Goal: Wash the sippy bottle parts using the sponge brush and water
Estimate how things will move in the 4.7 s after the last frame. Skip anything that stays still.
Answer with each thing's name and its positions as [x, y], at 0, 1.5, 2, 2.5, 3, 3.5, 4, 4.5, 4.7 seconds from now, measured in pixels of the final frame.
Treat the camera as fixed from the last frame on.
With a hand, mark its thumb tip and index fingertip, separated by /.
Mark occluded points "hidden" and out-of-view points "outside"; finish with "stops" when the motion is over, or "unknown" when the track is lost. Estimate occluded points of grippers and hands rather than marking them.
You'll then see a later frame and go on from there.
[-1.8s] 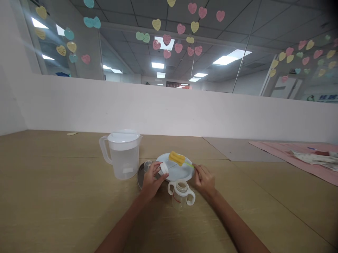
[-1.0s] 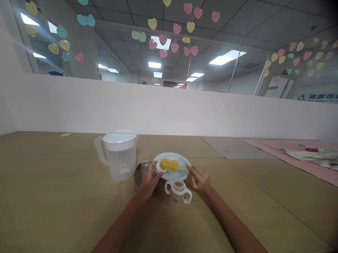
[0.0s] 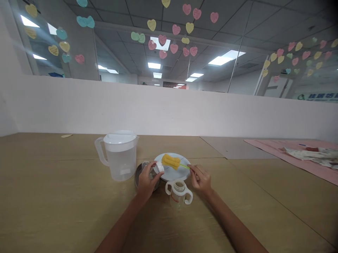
yellow sponge brush with green handle: [178, 164] [175, 168] [178, 164] [174, 172] [175, 162] [172, 167] [179, 159] stops
white screw collar ring: [159, 168] [160, 174] [159, 170] [155, 172] [156, 170] [156, 170] [159, 170] [149, 169] [149, 172]
left hand: [161, 172]/[157, 163] [163, 178]/[156, 161] [163, 174]/[153, 160] [162, 174]/[153, 161] [161, 174]/[153, 160] [160, 173]/[152, 159] [161, 173]/[159, 163] [149, 168]/[149, 165] [151, 170]/[151, 169]

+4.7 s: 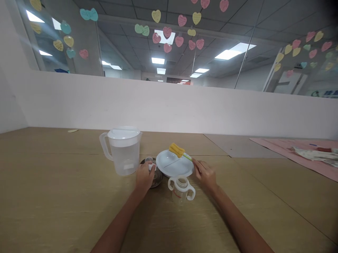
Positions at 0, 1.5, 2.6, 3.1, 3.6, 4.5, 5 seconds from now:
yellow sponge brush with green handle: [183, 154] [181, 155] [182, 155] [192, 134] [197, 132] [191, 139] [179, 142]
white screw collar ring: [152, 167] [155, 171] [154, 176] stops
clear sippy bottle with white handles: [181, 189] [181, 189] [191, 194] [185, 185] [168, 145] stops
left hand: [154, 165]/[153, 165] [151, 169]/[153, 168] [197, 206]/[191, 184] [191, 189]/[183, 171] [176, 149]/[170, 137] [175, 151]/[172, 135] [174, 154]/[174, 140]
right hand: [197, 166]/[191, 160] [195, 167]/[190, 161] [196, 167]/[191, 162] [205, 147]/[208, 142] [219, 130]/[221, 125] [210, 135]/[211, 134] [194, 137]/[195, 137]

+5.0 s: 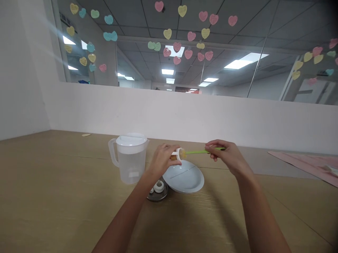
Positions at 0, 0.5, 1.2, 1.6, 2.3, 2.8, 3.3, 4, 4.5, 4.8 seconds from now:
yellow sponge brush with green handle: [187, 153] [185, 155] [187, 154] [180, 154] [188, 154] [187, 154] [188, 154] [196, 153] [214, 151] [216, 158]
clear sippy bottle with white handles: [174, 155] [178, 158] [177, 156] [177, 157] [176, 156] [178, 156] [179, 156] [175, 156] [169, 165] [177, 162]
left hand: [182, 165]/[181, 150] [183, 168]/[183, 152] [182, 166]/[182, 150] [182, 166]/[183, 151] [181, 166]/[182, 150] [185, 168]/[185, 151] [186, 167]/[186, 151] [180, 166]/[180, 150] [169, 172]/[175, 166] [183, 171]/[181, 151]
right hand: [203, 147]/[204, 148] [203, 148]/[203, 149] [207, 148]/[208, 146] [199, 148]/[200, 148] [212, 149]/[213, 146] [205, 148]/[206, 148] [204, 147]/[206, 147] [220, 144]/[221, 144] [233, 146]/[233, 147] [226, 154]/[225, 154]

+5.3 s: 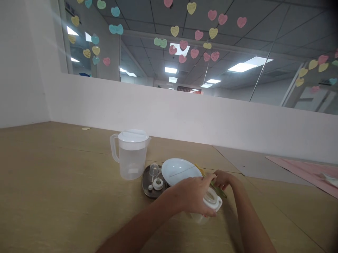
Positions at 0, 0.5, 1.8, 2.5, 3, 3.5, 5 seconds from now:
yellow sponge brush with green handle: [213, 183] hidden [208, 176] stops
clear sippy bottle with white handles: [206, 206] [202, 202] [193, 204] stops
thin wire straw brush: [182, 171] [182, 171] [184, 163] [215, 150] [226, 158] [230, 156] [223, 153]
silicone nipple with weighted straw: [153, 179] [153, 179] [153, 180] [178, 150] [185, 158] [190, 155] [194, 157]
left hand: [221, 219]/[215, 175] [212, 213]/[210, 188] [158, 177]/[159, 180] [171, 153]/[174, 154] [184, 156]/[186, 157] [186, 156]/[189, 159] [190, 158]/[191, 163]

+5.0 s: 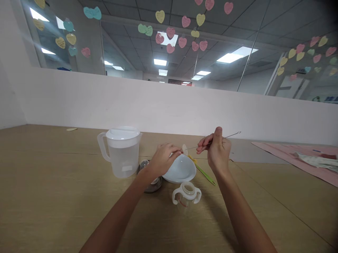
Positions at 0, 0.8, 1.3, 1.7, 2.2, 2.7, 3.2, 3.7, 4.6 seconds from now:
thin wire straw brush: [211, 143] [214, 146] [210, 147] [202, 149] [216, 144] [220, 147] [176, 168] stops
silicone nipple with weighted straw: [184, 150] [186, 152] [189, 154] [186, 150] [190, 150] [176, 146] [180, 150] [181, 153] hidden
left hand: [181, 151]/[183, 155] [183, 155]/[185, 161] [185, 157]/[189, 163] [183, 153]/[186, 158] [185, 154]/[188, 159] [173, 148]/[176, 153] [179, 154]/[179, 159] [181, 170]/[173, 180] [176, 169]/[175, 172]
right hand: [220, 127]/[205, 144] [231, 132]/[213, 148] [213, 134]/[199, 149] [197, 138]/[196, 156] [213, 126]/[216, 145] [215, 136]/[220, 146] [183, 154]/[181, 153] [179, 152]/[177, 152] [175, 174]/[174, 175]

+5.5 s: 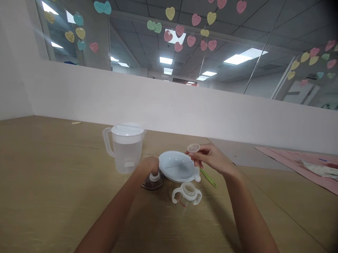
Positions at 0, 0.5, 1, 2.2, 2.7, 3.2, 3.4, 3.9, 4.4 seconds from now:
white screw collar ring: hidden [153, 167] [184, 158] [197, 184] [191, 185] stops
silicone nipple with weighted straw: [194, 150] [188, 169] hidden [198, 180] [194, 181] [191, 181] [190, 181] [190, 178] [190, 178]
right hand: [189, 154]/[187, 158] [187, 177]/[189, 179] [178, 163]/[175, 141] [200, 179]/[194, 176] [196, 178]/[191, 176] [194, 177]/[189, 174] [188, 179]/[187, 173] [187, 183]/[186, 179] [194, 183]/[187, 166]

